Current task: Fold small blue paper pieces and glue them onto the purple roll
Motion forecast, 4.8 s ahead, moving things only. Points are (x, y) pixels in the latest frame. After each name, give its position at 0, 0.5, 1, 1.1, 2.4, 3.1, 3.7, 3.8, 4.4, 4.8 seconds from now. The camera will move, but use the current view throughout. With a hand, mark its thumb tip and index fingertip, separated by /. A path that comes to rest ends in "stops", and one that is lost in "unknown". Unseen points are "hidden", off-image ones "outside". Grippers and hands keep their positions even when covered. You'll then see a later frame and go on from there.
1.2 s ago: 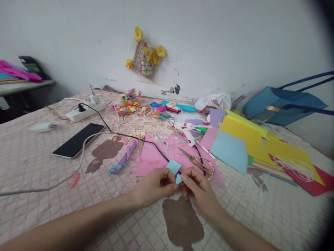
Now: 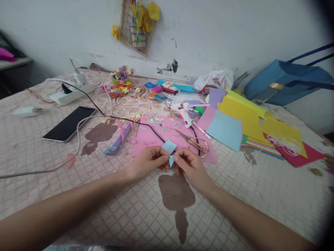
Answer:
left hand: (173, 158)/(170, 162) (171, 158)/(169, 160) (172, 157)/(169, 160) (171, 158)/(169, 161) (169, 157)/(168, 160) (166, 154)/(166, 158) (164, 152)/(169, 155) (163, 152)/(169, 152) (168, 155)/(169, 149) (174, 167)/(169, 165)
right hand: (174, 156)/(176, 161) (173, 158)/(175, 161) (174, 159)/(173, 158) (174, 159)/(172, 158) (177, 165)/(166, 163) (175, 166)/(166, 162) (175, 165)/(168, 161) (174, 165)/(168, 162) (177, 160)/(174, 162) (174, 158)/(174, 165)

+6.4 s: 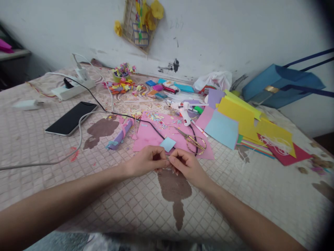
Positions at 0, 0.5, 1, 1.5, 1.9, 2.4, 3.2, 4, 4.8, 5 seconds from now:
small folded light blue paper: (169, 160) (169, 159) (170, 158) (169, 158) (169, 156) (169, 159) (169, 159) (166, 149) (168, 152) (169, 156)
small flat light blue paper square: (168, 144) (168, 144) (168, 144) (168, 144) (168, 144) (168, 144) (165, 142) (170, 128) stops
gold-handled scissors: (189, 139) (189, 139) (189, 139) (189, 139) (189, 139) (189, 139) (189, 139) (189, 138) (183, 143) (182, 146)
left hand: (173, 164)/(164, 166) (172, 158)/(167, 162) (172, 157)/(167, 160) (171, 156)/(166, 160) (171, 156)/(166, 158) (172, 157)/(166, 160) (173, 157)/(165, 161) (167, 146)/(163, 150) (169, 151)/(165, 154) (170, 153)/(167, 156)
right hand: (169, 158)/(172, 164) (171, 155)/(171, 162) (171, 155)/(172, 162) (172, 154)/(172, 161) (175, 152)/(175, 159) (178, 150)/(172, 148) (172, 151)/(164, 148) (190, 141)/(197, 141) (174, 152)/(175, 152) (171, 153)/(173, 157)

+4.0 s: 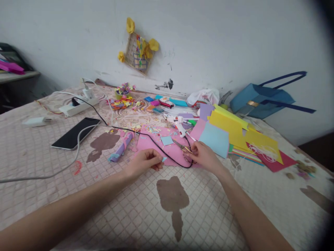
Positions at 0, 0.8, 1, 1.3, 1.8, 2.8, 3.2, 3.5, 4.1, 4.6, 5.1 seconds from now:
small folded light blue paper: (164, 160) (166, 162) (166, 166) (167, 162) (167, 165) (159, 146) (160, 146) stops
gold-handled scissors: (185, 149) (179, 154) (178, 156) (179, 154) (177, 155) (168, 165) stops
left hand: (165, 157)/(161, 161) (166, 161)/(163, 164) (168, 164)/(165, 167) (167, 161)/(164, 164) (168, 163)/(165, 166) (159, 147)/(156, 150) (160, 148)/(159, 152) stops
right hand: (186, 151)/(192, 152) (171, 162)/(172, 162) (168, 163)/(170, 167) (170, 161)/(172, 165) (168, 163)/(171, 167) (165, 168)/(170, 177) stops

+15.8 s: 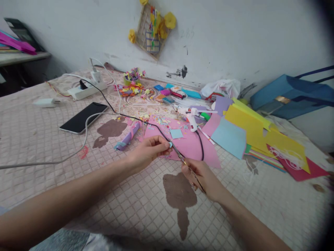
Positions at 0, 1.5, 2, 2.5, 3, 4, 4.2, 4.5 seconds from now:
small folded light blue paper: (170, 144) (178, 160) (180, 167) (180, 169) (179, 167) (175, 171) (175, 172) (174, 173)
gold-handled scissors: (185, 162) (214, 144) (218, 149) stops
left hand: (173, 145)/(168, 148) (179, 159)/(176, 162) (177, 167)/(179, 168) (178, 168)/(179, 171) (181, 166)/(178, 166) (177, 169)/(176, 165) (177, 170)/(177, 166) (177, 171)/(177, 168)
right hand: (180, 166)/(189, 178) (212, 147)/(209, 149) (184, 166)/(184, 170) (184, 168)/(183, 172) (184, 169)/(182, 171) (181, 167)/(181, 168) (180, 171)/(179, 169) (179, 172)/(178, 170)

